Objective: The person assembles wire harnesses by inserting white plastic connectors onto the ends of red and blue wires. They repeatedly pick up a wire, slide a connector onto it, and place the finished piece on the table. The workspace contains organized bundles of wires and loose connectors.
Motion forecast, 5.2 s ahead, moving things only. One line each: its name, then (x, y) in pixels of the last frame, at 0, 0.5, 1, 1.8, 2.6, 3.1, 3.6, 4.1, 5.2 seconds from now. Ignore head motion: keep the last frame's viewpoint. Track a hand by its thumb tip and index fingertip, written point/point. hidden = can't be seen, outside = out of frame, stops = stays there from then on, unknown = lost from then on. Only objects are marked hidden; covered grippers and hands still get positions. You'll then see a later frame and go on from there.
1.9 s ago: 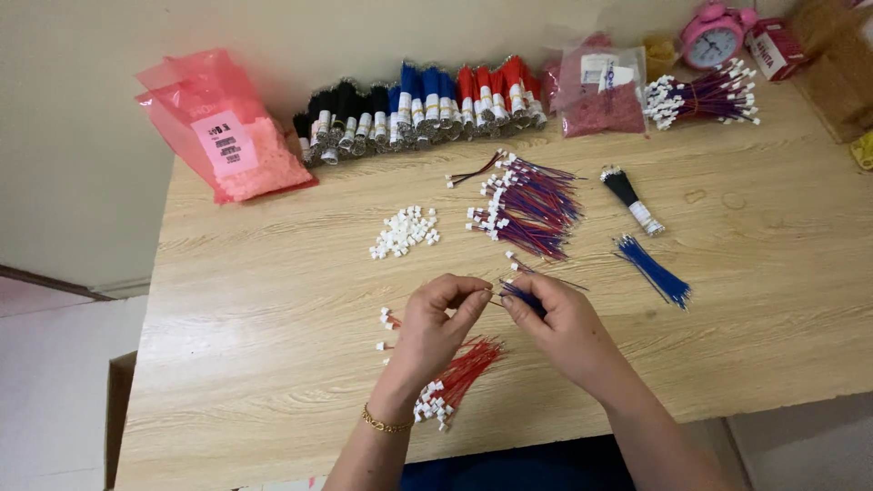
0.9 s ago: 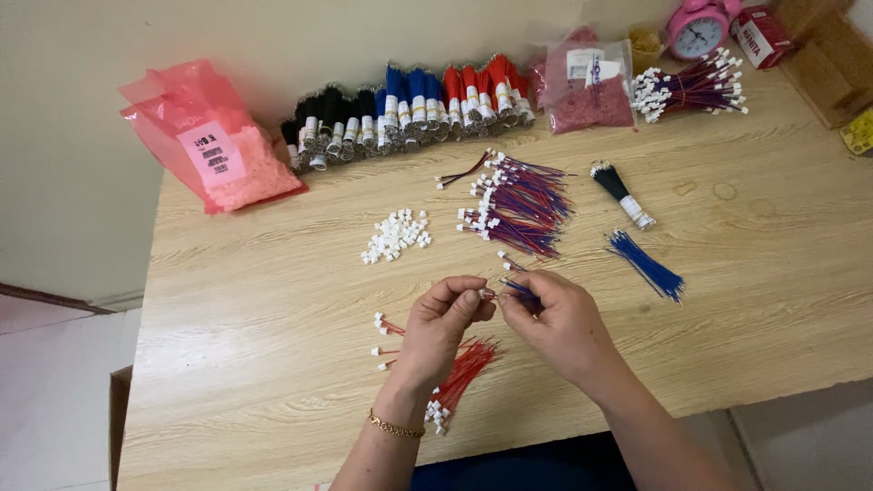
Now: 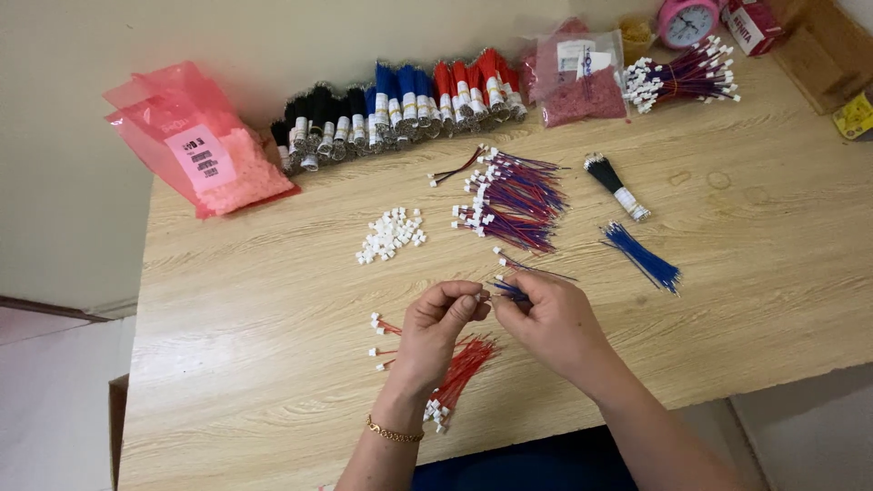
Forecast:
small bunch of blue wires: (514, 292) (507, 288) (521, 250) (504, 291) (518, 293) (513, 292) (517, 270) (530, 250) (519, 287)
red wire with white connector: (483, 296) (481, 288) (511, 284) hidden hidden hidden hidden hidden hidden
red wire with white connector: (387, 323) (387, 323) (394, 330) (407, 306) (482, 293) (483, 296) (498, 275) (515, 284) hidden
red wire with white connector: (387, 330) (387, 330) (387, 330) (387, 330) (387, 330) (387, 330) (382, 306) (379, 292) (465, 295)
left hand: (470, 297)/(477, 286) (473, 295)/(476, 281) (386, 338)/(383, 326) (398, 313)/(404, 303) (472, 290)/(478, 283) (472, 294)/(480, 287) (431, 280)/(429, 265) (371, 310)/(367, 300) (466, 285)/(475, 279)
right hand: (501, 301)/(501, 302) (489, 291)/(493, 283) (521, 253)/(519, 257) (492, 292)/(485, 301) (501, 294)/(500, 292) (493, 298)/(501, 296) (501, 280)/(508, 278) (526, 257)/(525, 254) (495, 294)/(495, 286)

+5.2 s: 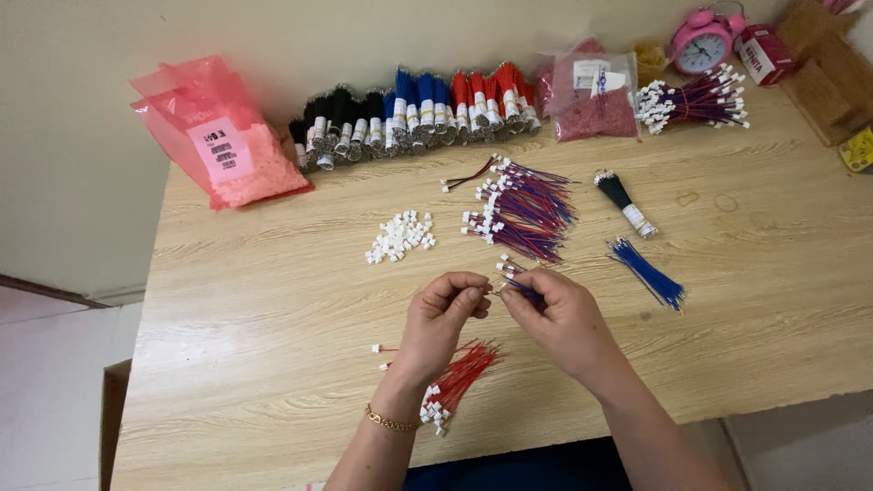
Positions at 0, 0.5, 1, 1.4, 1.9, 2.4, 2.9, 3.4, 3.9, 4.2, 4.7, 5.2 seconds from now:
small bunch of blue wires: (528, 293) (524, 293) (516, 293) (512, 293) (518, 290) (523, 288) (512, 299) (521, 293) (526, 289) (522, 291) (513, 290) (522, 265)
red wire with white connector: (487, 292) (490, 292) (490, 291) (490, 293) (518, 290) hidden hidden hidden hidden hidden hidden hidden
red wire with white connector: (435, 311) (435, 311) (435, 311) (435, 311) (435, 311) (442, 324) (489, 291) (493, 291) (491, 292) (492, 292) (492, 291) (517, 287)
left hand: (475, 290)/(484, 284) (480, 296)/(484, 285) (482, 296)/(485, 286) (487, 295)/(491, 287) (381, 349)/(377, 325) (421, 346)/(413, 335) (486, 291)/(490, 281) (487, 292)/(491, 288) (481, 294)/(486, 280) (481, 297)/(487, 284) (483, 294)/(489, 282) (389, 342)/(380, 311)
right hand: (504, 299)/(504, 292) (502, 294)/(504, 291) (501, 293)/(506, 296) (499, 295)/(503, 294) (533, 278)/(542, 277) (508, 287)/(511, 289) (498, 306)/(499, 302) (502, 296)/(501, 289) (501, 299)/(504, 298) (503, 298)/(507, 299) (498, 297)/(501, 301) (526, 276)/(530, 276)

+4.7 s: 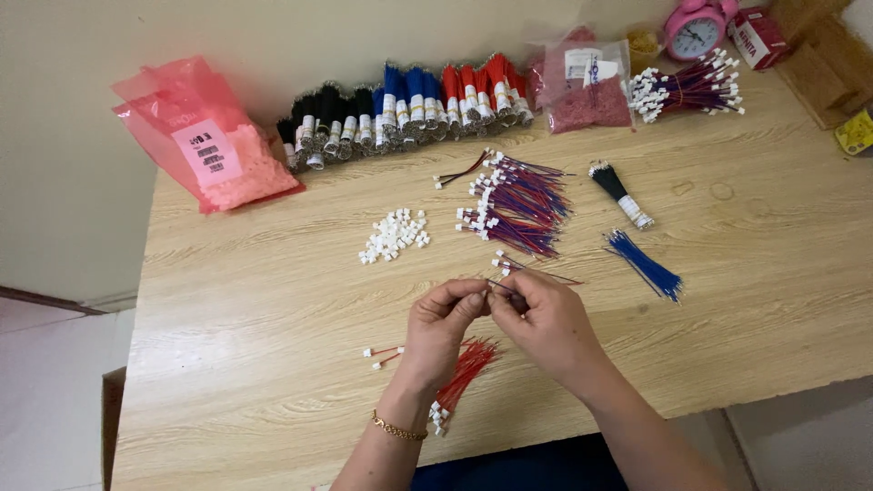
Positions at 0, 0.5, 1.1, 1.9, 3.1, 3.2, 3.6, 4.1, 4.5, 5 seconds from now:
small bunch of blue wires: (509, 291) (517, 262) (507, 289) (499, 294) (494, 300) (494, 300) (495, 301) (497, 304) hidden hidden
pile of loose blue wires: (644, 263) (644, 263) (644, 263) (644, 263) (644, 263) (644, 263) (644, 263) (644, 263) (644, 263) (629, 248)
red wire with white connector: (487, 292) (514, 285) hidden hidden hidden hidden hidden hidden hidden hidden
red wire with white connector: (383, 351) (383, 351) (394, 344) (434, 325) (467, 298) (468, 297) (471, 298) (472, 300) (486, 287) (525, 284)
left hand: (479, 295)/(484, 282) (385, 345)/(375, 314) (373, 360)/(371, 343) (410, 327)/(409, 316) (457, 297)/(468, 289) (458, 298)/(468, 289) (460, 299)/(469, 290) (461, 300)/(470, 290) (475, 289)/(483, 280) (505, 282)/(491, 256)
right hand: (494, 298)/(497, 301) (522, 274)/(527, 273) (493, 283)/(493, 282) (489, 301)/(486, 298) (485, 300)/(488, 307) (485, 301)/(487, 311) (486, 303)/(489, 312) (484, 304)/(488, 311) (489, 291)/(493, 290) (616, 257)/(637, 245)

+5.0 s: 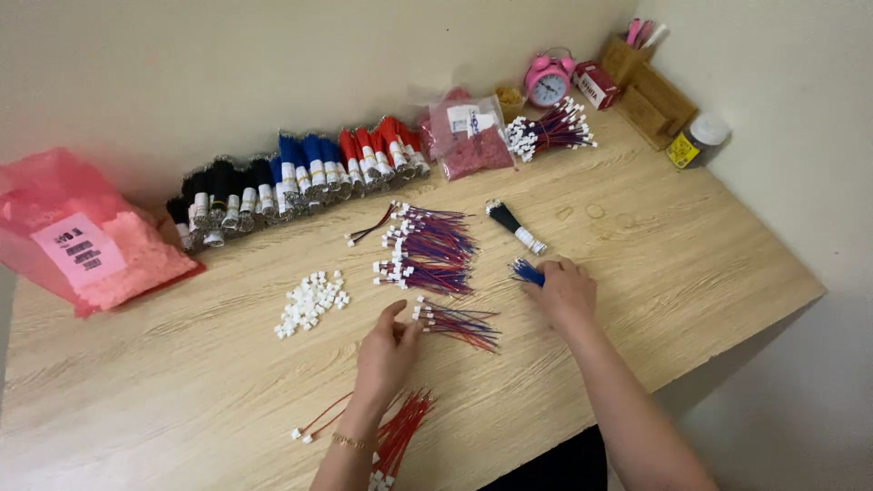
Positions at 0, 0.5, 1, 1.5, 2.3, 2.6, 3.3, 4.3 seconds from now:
small bunch of blue wires: (529, 271) (544, 252) (523, 236) (575, 267) (435, 370) (445, 345) (446, 344) (439, 349)
pile of loose blue wires: (532, 276) (538, 294) stops
red wire with white connector: (322, 415) (322, 415) (322, 415) (322, 415) (322, 415) (324, 412) (384, 364) (406, 354)
left hand: (428, 330)/(412, 306) (372, 371)/(367, 348) (329, 372)/(326, 349) (351, 381)/(350, 363) (400, 364)/(404, 339) (298, 438)/(288, 418) (390, 360)/(394, 348) (403, 355)/(405, 334)
right hand: (525, 285)/(541, 270) (550, 259)/(554, 256) (536, 243)/(527, 242) (580, 274)/(578, 269) (441, 377)/(429, 371) (447, 356)/(442, 340) (432, 351)/(427, 344) (423, 355)/(424, 346)

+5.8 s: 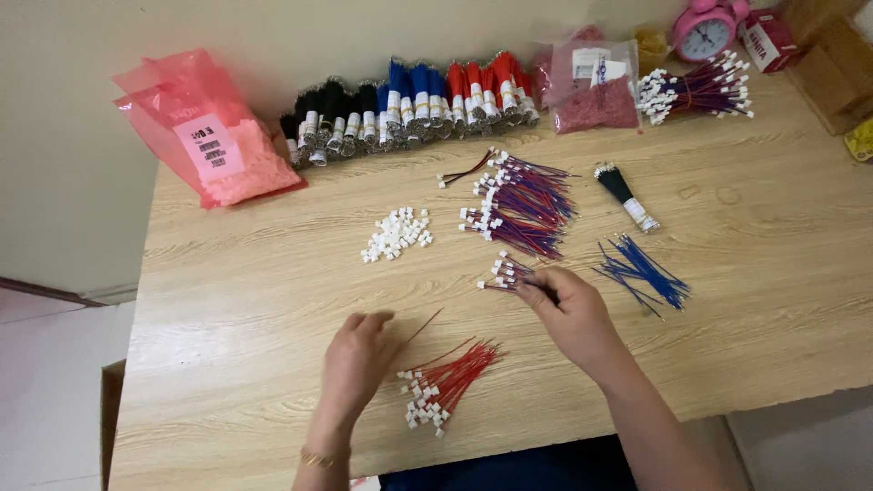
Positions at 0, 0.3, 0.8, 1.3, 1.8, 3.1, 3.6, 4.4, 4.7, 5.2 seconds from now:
small bunch of blue wires: (542, 288) (517, 282) (518, 307) (517, 305) (528, 305) (512, 307) (510, 304) (497, 266) (494, 229) (534, 206)
pile of red wires with white connectors: (449, 382) (449, 382) (449, 382) (449, 382) (449, 382) (449, 382) (449, 382) (452, 359) (458, 330) (446, 330)
small pile of red-blue wire harnesses: (522, 276) (522, 276) (522, 276) (522, 276) (522, 276) (522, 276) (522, 276) (502, 263) (493, 227) (501, 240)
red wire with white connector: (505, 286) (496, 287) (496, 287) (496, 287) (496, 287) (496, 287) (496, 287) (482, 276) (475, 235) (479, 242)
red wire with white connector: (412, 338) (413, 338) (474, 311) (489, 307) (487, 302) (492, 302) (491, 311) hidden hidden hidden
left hand: (400, 339)/(391, 315) (388, 354)/(387, 349) (476, 310)/(480, 298) (480, 303)/(487, 305) (473, 300)/(487, 293) (479, 300)/(485, 297) (486, 305)/(491, 301) (460, 362)/(466, 348) (469, 333)/(476, 322) (434, 338)/(433, 320)
right hand: (521, 289)/(519, 288) (514, 289)/(497, 283) (503, 309)/(501, 310) (506, 303)/(500, 309) (503, 306)/(506, 305) (498, 310)/(503, 310) (498, 319)/(499, 316) (491, 278)/(493, 250) (494, 235)/(490, 221) (530, 209)/(521, 209)

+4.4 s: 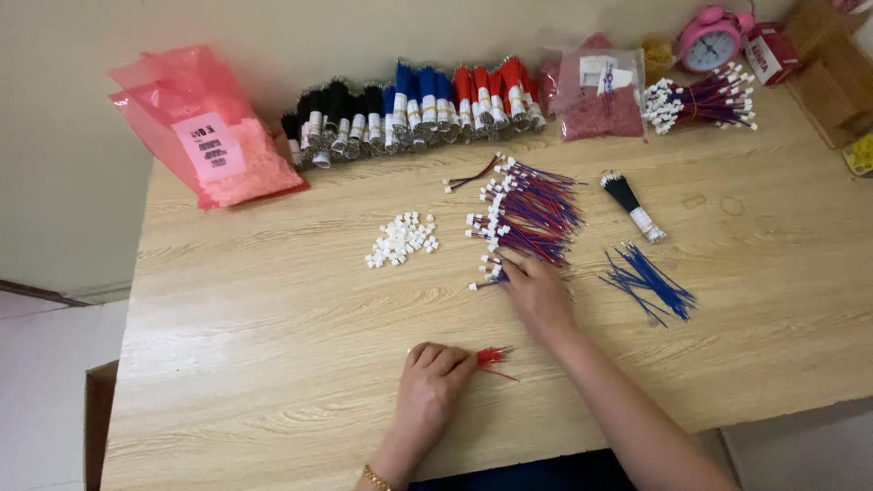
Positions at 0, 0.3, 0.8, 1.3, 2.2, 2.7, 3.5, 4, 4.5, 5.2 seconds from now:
small bunch of blue wires: (505, 273) (501, 236) (545, 214) (553, 281) (530, 325) (537, 322) (540, 320) (524, 321) (520, 322) (576, 261)
pile of red wires with white connectors: (461, 368) (466, 339) (454, 340) (465, 343) (483, 348) stops
small pile of red-blue wire harnesses: (510, 270) (501, 233) (510, 247) stops
red wire with white connector: (490, 284) (483, 242) (487, 248) (487, 248) (487, 248) (487, 248) (487, 248) (487, 248) (487, 248) hidden
red wire with white connector: hidden hidden hidden hidden (491, 325) (502, 319) (488, 315) (489, 318) (489, 321) (498, 274)
left hand: (470, 372)/(476, 357) (479, 342)/(486, 331) (443, 347)/(443, 329) (437, 330)/(429, 310) (498, 329)/(498, 320) (498, 319)/(503, 319) (496, 324)/(490, 303) (484, 324)/(485, 310) (484, 327)/(486, 316) (459, 285)/(463, 255)
right hand: (499, 285)/(500, 257) (502, 241)/(497, 227) (542, 217)/(531, 216) (550, 288)/(543, 280) (517, 326)/(511, 323) (518, 325)/(516, 321) (518, 322)/(518, 318) (511, 324)/(516, 321) (510, 325)/(515, 326) (580, 270)/(577, 260)

